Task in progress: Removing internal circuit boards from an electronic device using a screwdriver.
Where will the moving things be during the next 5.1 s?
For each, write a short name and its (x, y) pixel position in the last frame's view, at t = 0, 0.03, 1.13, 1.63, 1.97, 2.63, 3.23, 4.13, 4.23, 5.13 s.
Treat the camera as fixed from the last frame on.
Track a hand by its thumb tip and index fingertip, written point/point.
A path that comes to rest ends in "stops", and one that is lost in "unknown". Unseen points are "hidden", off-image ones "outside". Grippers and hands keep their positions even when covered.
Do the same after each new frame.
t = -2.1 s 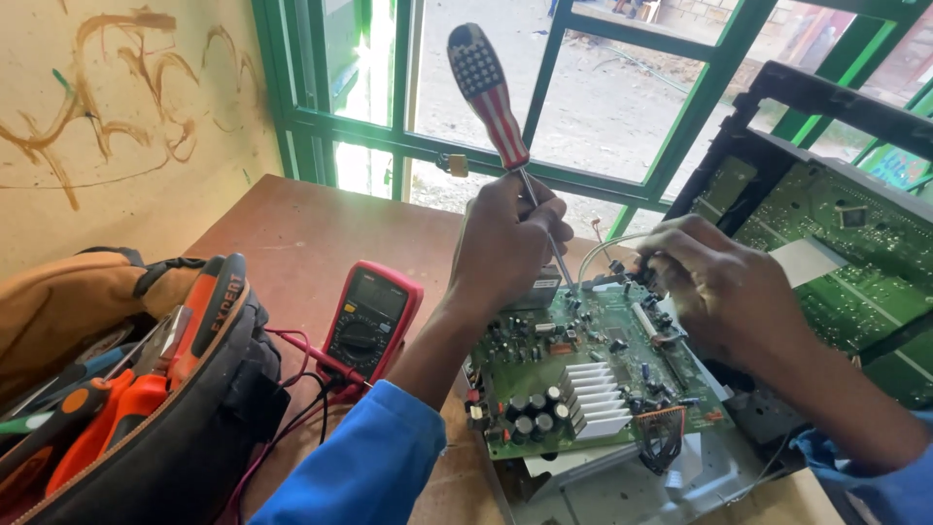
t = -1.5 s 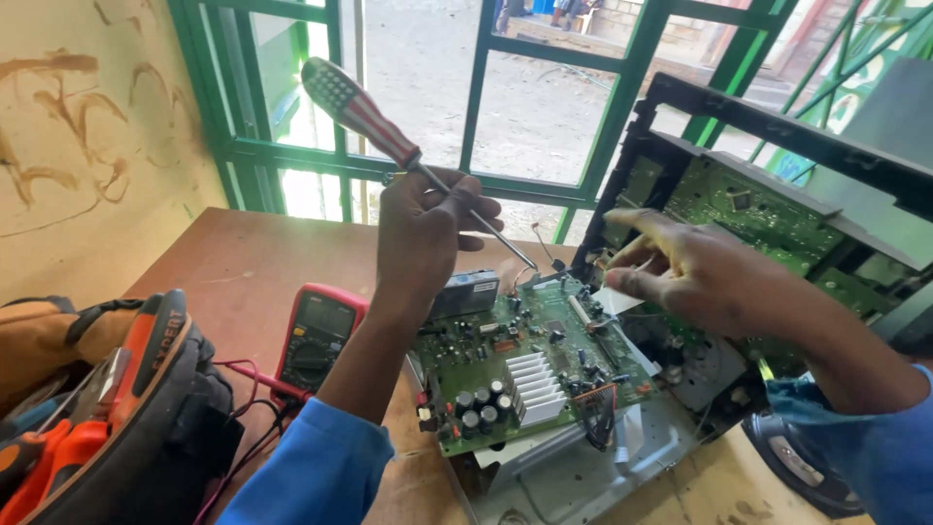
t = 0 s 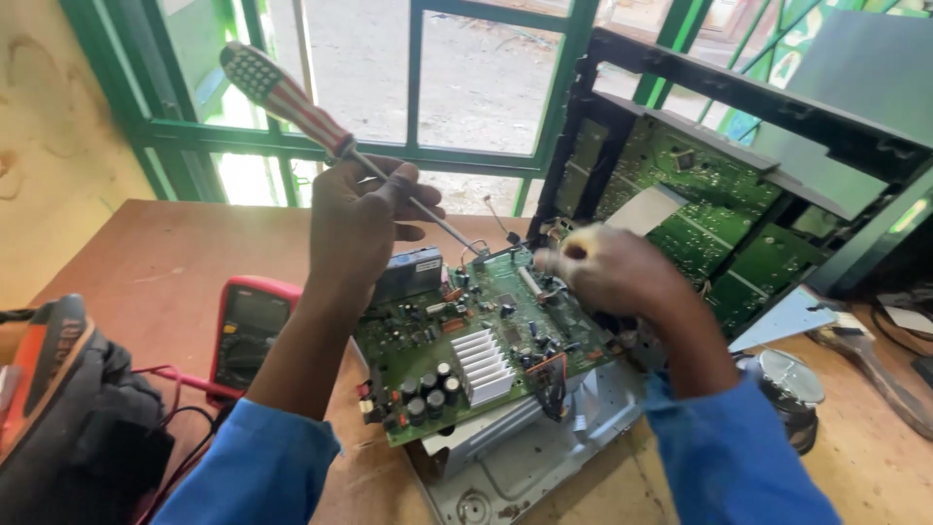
stars-and-stripes screwdriver: (328, 134) (328, 133) (399, 145) (422, 152) (424, 151) (388, 149) (377, 144) (270, 130) (264, 125) (229, 92)
green main circuit board: (481, 338) (481, 338) (481, 338) (481, 338) (481, 338) (481, 338) (481, 338) (471, 324) (474, 308) (547, 374)
wide white ribbon cable: (641, 213) (641, 213) (641, 213) (635, 224) (636, 224) stops
finned aluminium heat sink: (483, 366) (483, 366) (483, 366) (483, 366) (483, 366) (483, 366) (483, 366) (479, 352) (481, 333) (539, 441)
left hand: (404, 166)/(410, 171) (404, 166)/(411, 171) (467, 196)/(470, 202) (481, 209)/(481, 216) (483, 211)/(483, 218) (459, 194)/(463, 201) (453, 188)/(457, 195) (333, 151)/(365, 162) (331, 147)/(363, 159) (298, 111)/(337, 132)
right hand: (544, 269)/(563, 296) (543, 278)/(564, 301) (552, 293)/(544, 294) (555, 294)/(551, 297) (561, 275)/(552, 278) (573, 338)/(571, 327) (614, 357)/(611, 382) (567, 273)/(557, 284) (566, 256)/(554, 262) (693, 339)/(677, 320)

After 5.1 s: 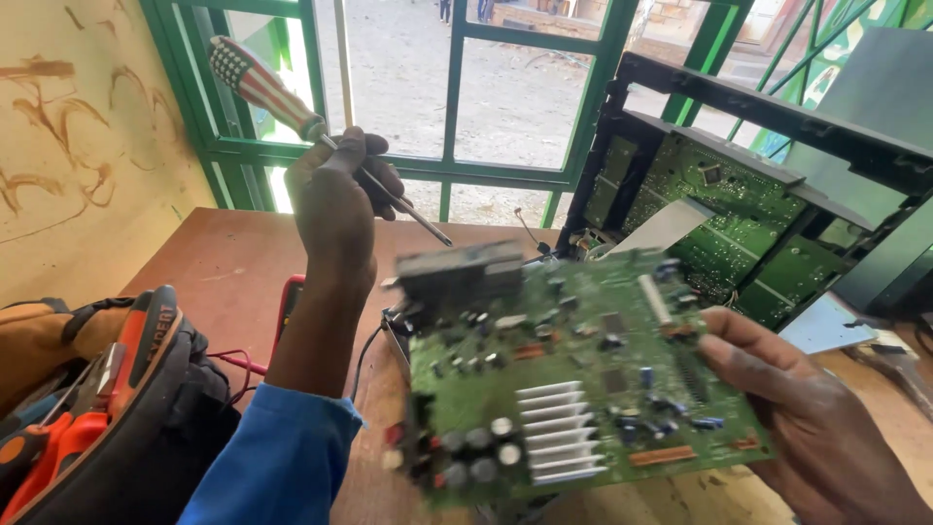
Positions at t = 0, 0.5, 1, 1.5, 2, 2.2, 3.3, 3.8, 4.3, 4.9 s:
stars-and-stripes screwdriver: (297, 117) (492, 146) (495, 347) (509, 337) (472, 323) (466, 318) (610, 426) (855, 453) (743, 421) (697, 408)
green main circuit board: (569, 372) (696, 519) outside (653, 522) (614, 502) (606, 504) (612, 520) (612, 520) (612, 511) (617, 511)
open stereo chassis with black front panel: (671, 255) (671, 255) (627, 329) (615, 292) (590, 287) (580, 283) (612, 302) stops
finned aluminium heat sink: (560, 433) (591, 488) outside outside outside outside outside stops
left hand: (352, 132)/(384, 150) (496, 205)/(508, 237) (528, 444)/(478, 390) (520, 358)/(476, 337) (431, 320)/(439, 294) (445, 314)/(431, 290) (598, 381)/(576, 366) (618, 448)/(610, 376) outside/(563, 479) outside/(560, 457)
right hand: (710, 344)/(695, 327) (791, 452)/(758, 456) (764, 494)/(737, 469) (735, 474)/(717, 460) (666, 421)/(642, 409) (630, 407)/(607, 404) (639, 462)/(615, 417) (851, 465)/(832, 423) (751, 434)/(753, 420) (691, 444)/(715, 418)

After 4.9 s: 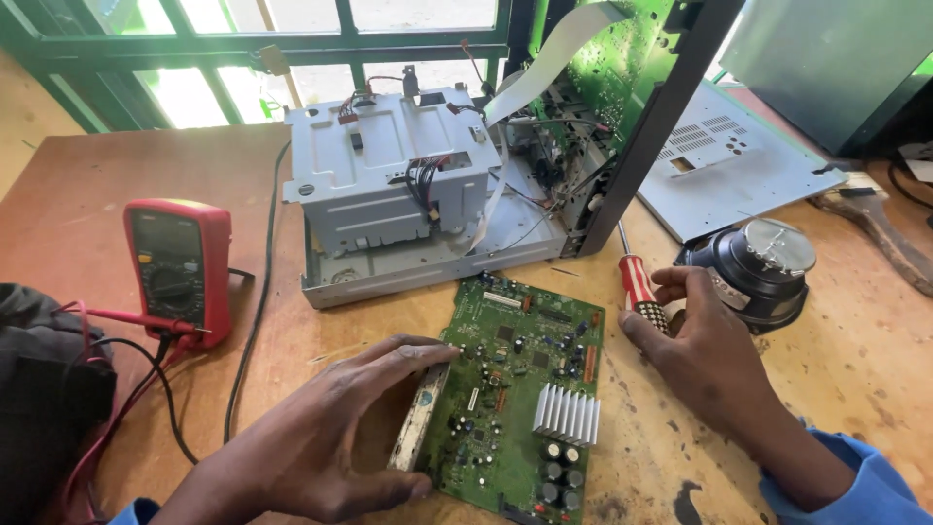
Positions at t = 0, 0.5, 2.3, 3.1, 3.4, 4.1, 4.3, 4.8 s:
stars-and-stripes screwdriver: (634, 277) hidden (753, 198) (399, 214) (392, 220) (302, 213) (281, 225) (258, 240)
green main circuit board: (510, 401) (539, 409) (475, 354) (489, 347) (479, 346) stops
finned aluminium heat sink: (566, 414) (592, 436) hidden hidden hidden hidden hidden hidden
left hand: (433, 491)/(461, 351) (455, 447)/(464, 346) (396, 301)/(421, 306) (441, 353)/(426, 312) stops

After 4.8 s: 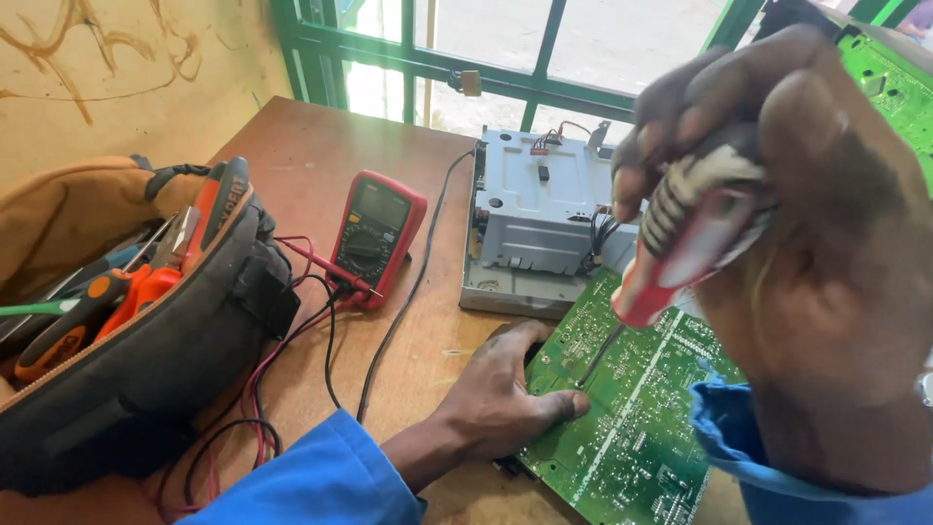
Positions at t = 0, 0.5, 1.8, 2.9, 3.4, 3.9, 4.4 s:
stars-and-stripes screwdriver: (659, 277) (691, 258) (674, 216) (452, 230) (496, 253) (492, 233) (558, 257)
left hand: (588, 399)/(565, 354) (587, 381)/(563, 316) (641, 346)/(602, 343) (577, 304)/(571, 298) (603, 329)/(595, 324) (582, 298)/(579, 301) (573, 322)/(575, 321)
right hand: (800, 96)/(682, 150) (839, 57)/(690, 136) (594, 230)/(618, 188) (676, 358)/(662, 385) outside outside (608, 206)/(580, 96)

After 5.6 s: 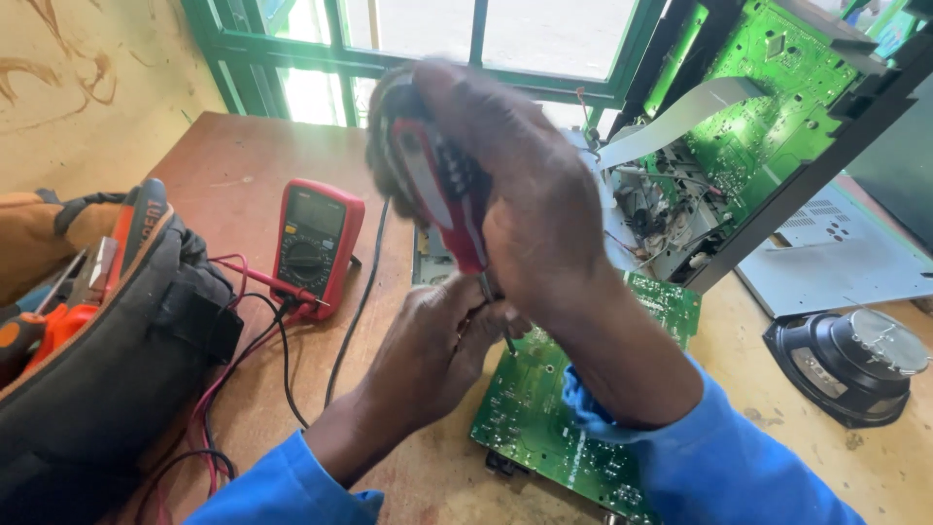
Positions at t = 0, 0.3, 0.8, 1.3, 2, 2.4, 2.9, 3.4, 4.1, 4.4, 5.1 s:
stars-and-stripes screwdriver: (461, 236) (492, 240) (496, 243) (528, 234) (573, 217) (581, 219) (557, 218) (583, 217) (576, 213) (573, 214) (533, 222)
green main circuit board: (576, 397) (576, 397) (572, 406) (581, 400) (584, 398) (587, 400) (587, 398) (587, 396) (588, 392) stops
left hand: (509, 305)/(505, 308) (526, 344)/(515, 308) (525, 383)/(520, 347) (526, 382)/(515, 348) (530, 382)/(518, 352) (530, 380)/(523, 351) (528, 382)/(515, 352) (527, 382)/(513, 353) (529, 381)/(526, 343) (542, 361)/(527, 313) (543, 306)/(526, 308)
right hand: (437, 82)/(389, 104) (477, 81)/(464, 116) (494, 69)/(470, 112) (523, 61)/(496, 85) (616, 23)/(535, 80) (613, 42)/(536, 86) (608, 35)/(504, 73) (636, 41)/(556, 69) (643, 34)/(540, 87) (627, 45)/(530, 59) (467, 179)/(473, 113)

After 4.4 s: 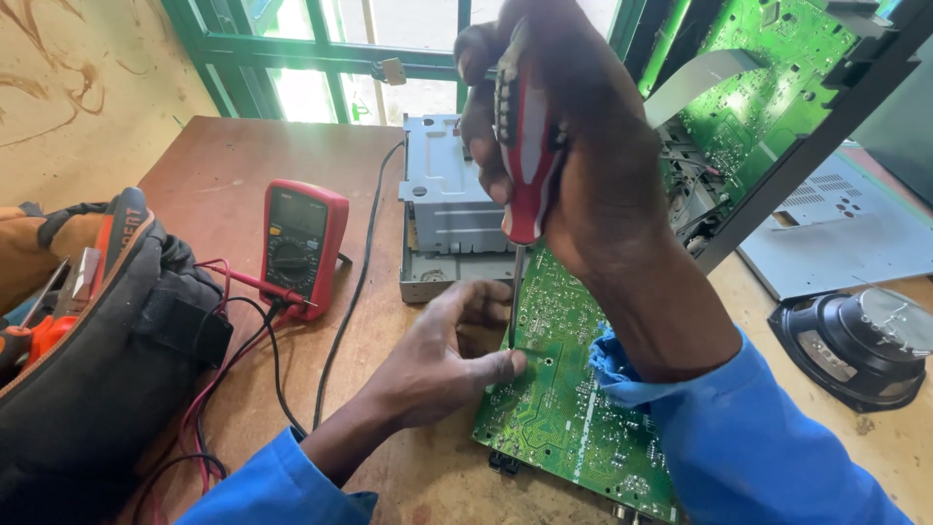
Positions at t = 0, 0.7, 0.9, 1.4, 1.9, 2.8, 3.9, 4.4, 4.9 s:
stars-and-stripes screwdriver: (525, 211) (500, 224) (492, 224) (361, 215) (355, 216) (454, 188) (456, 208) stops
green main circuit board: (579, 388) (585, 388) (585, 388) (585, 388) (585, 388) (585, 388) (623, 395) (654, 394) (762, 492)
left hand: (528, 359)/(515, 310) (524, 303)/(508, 305) (520, 309)/(519, 304) (493, 282)/(472, 286) (490, 284)/(468, 280) (452, 246)/(453, 281) (458, 214)/(407, 180) (558, 462)/(552, 358) outside/(612, 366)
right hand: (555, 24)/(481, 45) (414, 179)/(425, 106) (407, 176)/(422, 119) (462, 173)/(433, 130) (537, 352)/(533, 343) (898, 310)/(921, 324) (578, 234)/(598, 243) (774, 253)/(705, 263) outside/(842, 397)

